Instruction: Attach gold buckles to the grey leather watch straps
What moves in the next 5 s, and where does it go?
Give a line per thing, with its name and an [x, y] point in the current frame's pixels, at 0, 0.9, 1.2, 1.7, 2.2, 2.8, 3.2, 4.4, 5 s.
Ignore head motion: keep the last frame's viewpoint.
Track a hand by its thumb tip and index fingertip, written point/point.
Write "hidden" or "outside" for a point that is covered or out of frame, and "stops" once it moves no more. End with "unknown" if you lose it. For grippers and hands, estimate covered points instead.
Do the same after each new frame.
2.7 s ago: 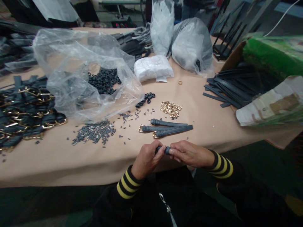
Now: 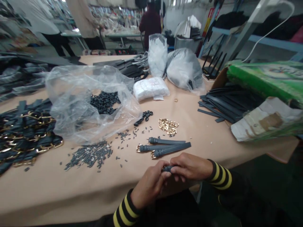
grey leather strap with gold buckle: [169, 169] [168, 141] stops
grey leather strap: hidden [210, 109] [193, 121] [181, 143] [178, 157] [170, 169] [171, 173] [171, 156] [165, 152]
small dark keeper loop: hidden hidden hidden hidden hidden hidden hidden [139, 119] [148, 143]
left hand: [169, 171]/[173, 169] [155, 143]/[155, 137] [164, 154]/[166, 149] [168, 159]/[170, 163] [162, 162]/[161, 169] [155, 157]/[157, 168] [155, 157]/[155, 162] [137, 125]/[139, 125] [148, 142]/[146, 145]
right hand: [172, 170]/[174, 177] [215, 111]/[215, 111] [194, 123]/[195, 125] [177, 147]/[180, 150] [172, 162]/[168, 158] [165, 168]/[165, 173] [164, 169]/[162, 170] [165, 156]/[166, 161] [159, 150]/[159, 156]

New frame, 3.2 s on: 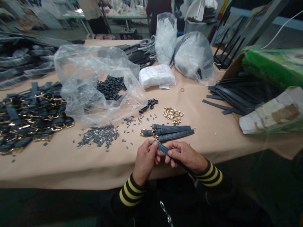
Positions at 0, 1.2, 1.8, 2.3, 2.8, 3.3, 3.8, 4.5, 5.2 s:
grey leather strap: [173, 157] [174, 143] [169, 138] [170, 142] [167, 142] [166, 139] [168, 141] [188, 132] [187, 132]
small dark keeper loop: hidden [143, 107] [153, 128] [165, 140] [164, 140] [165, 136] [166, 142] hidden hidden
left hand: [158, 142]/[158, 147] [141, 112]/[143, 112] [153, 127]/[151, 130] [164, 141]/[165, 141] [163, 137]/[162, 138] [163, 138]/[161, 135] [164, 142]/[165, 146] [167, 113]/[167, 117] [157, 108]/[158, 108]
right hand: [167, 152]/[165, 155] [168, 142]/[169, 147] [163, 135]/[163, 141] [168, 143]/[170, 151] [167, 143]/[168, 151] [168, 139]/[166, 147] [166, 141]/[165, 143] [185, 124]/[182, 129] [183, 125]/[182, 130]

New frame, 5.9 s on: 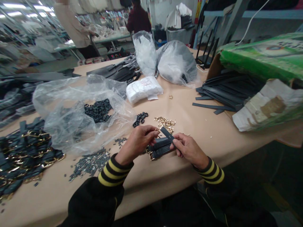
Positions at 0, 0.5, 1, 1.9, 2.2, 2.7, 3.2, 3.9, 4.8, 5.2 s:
grey leather strap: [176, 144] [170, 161] [168, 166] [164, 165] [164, 166] [160, 162] [161, 163] [160, 165] [158, 166] [158, 167]
gold buckle: [158, 132] [154, 150] [153, 161] [163, 168] [159, 169] [162, 164] [161, 167] [162, 165] [160, 168] [160, 169]
left hand: [159, 133]/[160, 136] [154, 148]/[158, 146] [154, 159]/[154, 155] [160, 166]/[161, 160] [158, 163]/[161, 166] [154, 161]/[155, 163] [161, 163]/[162, 167] [159, 165]/[160, 169] [158, 168]/[160, 169] [159, 170]/[162, 165]
right hand: [172, 141]/[170, 141] [170, 161]/[163, 159] [170, 167]/[167, 167] [166, 166]/[162, 163] [164, 171]/[156, 168] [163, 164]/[162, 165] [163, 164]/[163, 166] [162, 168]/[166, 164] [160, 172]/[165, 167] [161, 168]/[166, 166]

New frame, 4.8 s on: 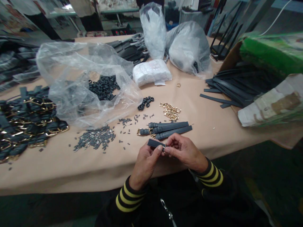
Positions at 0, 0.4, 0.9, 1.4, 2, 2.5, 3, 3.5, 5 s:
grey leather strap: [162, 146] [162, 146] [168, 156] [167, 150] [158, 131] [155, 128] [162, 131] [165, 136] [167, 140]
gold buckle: [164, 148] [164, 148] [161, 152] [153, 147] [141, 133] [139, 132] [147, 139] [151, 144] [155, 145]
small dark keeper loop: hidden hidden hidden hidden hidden [145, 107] [162, 134] [164, 140] [162, 144]
left hand: [162, 147]/[163, 149] [163, 148]/[165, 145] [166, 154]/[167, 147] [159, 147]/[153, 148] [148, 132]/[149, 137] [145, 131]/[146, 135] [153, 138]/[153, 140] [157, 144]/[156, 147] [158, 146]/[161, 147]
right hand: [164, 150]/[168, 147] [164, 148]/[169, 147] [164, 152]/[166, 150] [167, 146]/[165, 150] [150, 121]/[151, 124] [149, 107]/[149, 108] [162, 136]/[163, 138] [165, 142]/[163, 138] [166, 146]/[163, 141]

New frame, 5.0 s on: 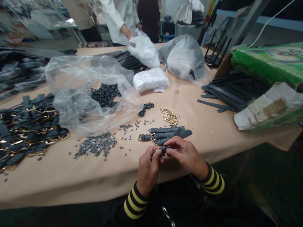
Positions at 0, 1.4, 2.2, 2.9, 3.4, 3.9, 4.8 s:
grey leather strap: [169, 145] [171, 155] [171, 153] [171, 153] [171, 153] [170, 157] [161, 131]
gold buckle: [157, 151] [156, 157] [157, 154] [156, 153] [158, 155] [163, 156] [147, 142]
small dark keeper loop: [164, 149] [164, 155] [163, 153] [163, 152] [164, 153] [166, 156] hidden
left hand: [160, 151]/[163, 152] [167, 155]/[164, 158] [166, 153]/[164, 156] [165, 151]/[163, 154] [168, 154]/[165, 156] [168, 157]/[169, 163] [143, 130]/[143, 130]
right hand: [167, 151]/[164, 146] [172, 158]/[178, 167] [172, 157]/[179, 161] [172, 157]/[175, 162] [174, 157]/[178, 161] [172, 161]/[176, 165] [214, 102]/[213, 104]

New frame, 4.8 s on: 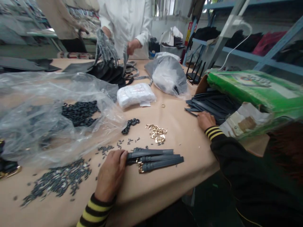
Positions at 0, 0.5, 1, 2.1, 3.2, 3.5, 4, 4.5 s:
grey leather strap: [148, 153] [144, 158] stops
grey leather strap: [196, 114] [160, 166] [165, 175] [156, 214] [151, 191] [162, 171] [166, 174] [158, 185]
gold buckle: [131, 169] [121, 160] stops
small dark keeper loop: hidden hidden hidden hidden hidden hidden [122, 132] [142, 170]
left hand: [126, 154]/[127, 153] [150, 186]/[155, 183] [154, 191]/[156, 199] [142, 186]/[141, 186] [144, 181]/[143, 188] [123, 140]/[127, 142] [125, 131]/[126, 131] [142, 170]/[141, 173]
right hand: [199, 117]/[198, 119] [162, 157]/[162, 154] [168, 162]/[167, 157] [150, 195]/[152, 192] [147, 184]/[147, 186] [156, 163]/[157, 164] [158, 164]/[159, 170] [155, 175]/[157, 185]

